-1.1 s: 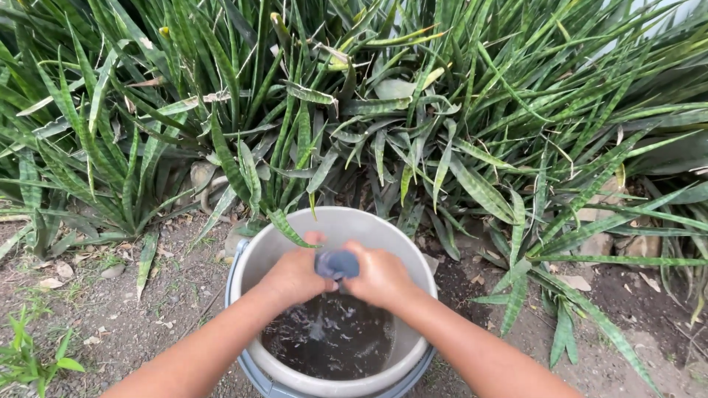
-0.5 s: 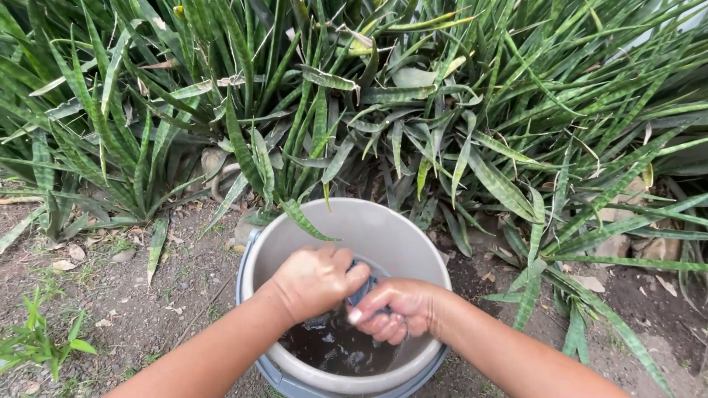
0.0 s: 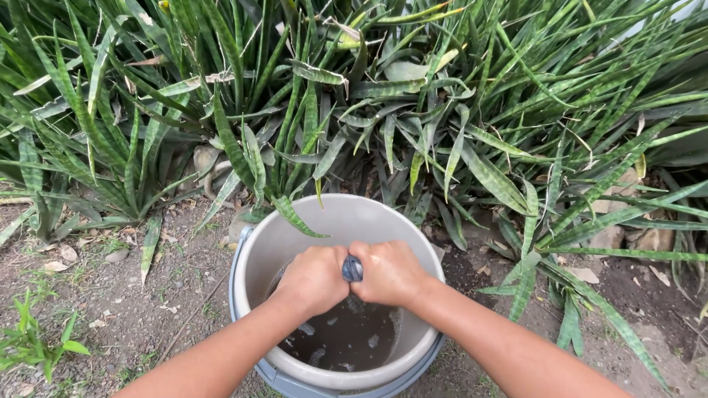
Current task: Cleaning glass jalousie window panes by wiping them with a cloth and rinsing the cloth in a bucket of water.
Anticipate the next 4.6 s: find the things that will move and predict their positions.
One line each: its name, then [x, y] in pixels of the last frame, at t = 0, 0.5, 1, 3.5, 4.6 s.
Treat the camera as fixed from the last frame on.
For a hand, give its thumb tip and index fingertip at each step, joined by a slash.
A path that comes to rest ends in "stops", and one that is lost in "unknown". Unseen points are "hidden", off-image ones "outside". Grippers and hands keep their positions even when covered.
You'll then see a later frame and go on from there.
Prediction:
blue-gray cloth: [352, 269] [345, 265] [346, 252] hidden outside
left hand: [346, 280]/[340, 275] [352, 298]/[354, 279] [348, 261]/[334, 246] outside outside
right hand: [354, 286]/[354, 261] [359, 271]/[353, 254] [354, 274]/[348, 232] unknown

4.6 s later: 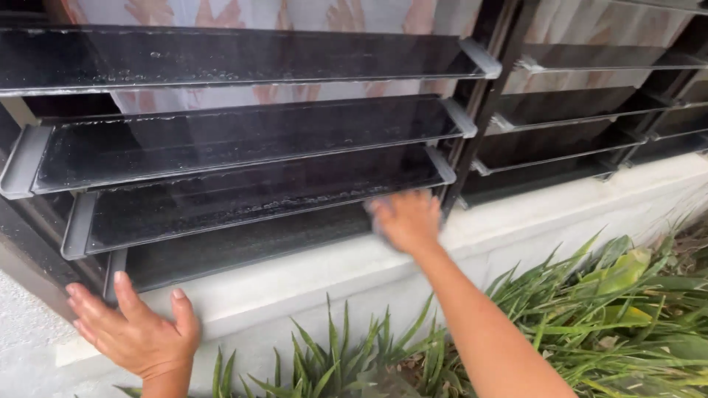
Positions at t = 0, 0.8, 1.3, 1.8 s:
blue-gray cloth: [389, 221] [373, 222] [202, 254] [401, 216]
left hand: [173, 291]/[116, 272] [157, 284]/[114, 251] [124, 261]/[90, 265] [153, 279]/[87, 262]
right hand: [373, 203]/[389, 207] [335, 203]/[360, 218] [124, 256]/[144, 282] [395, 195]/[403, 206]

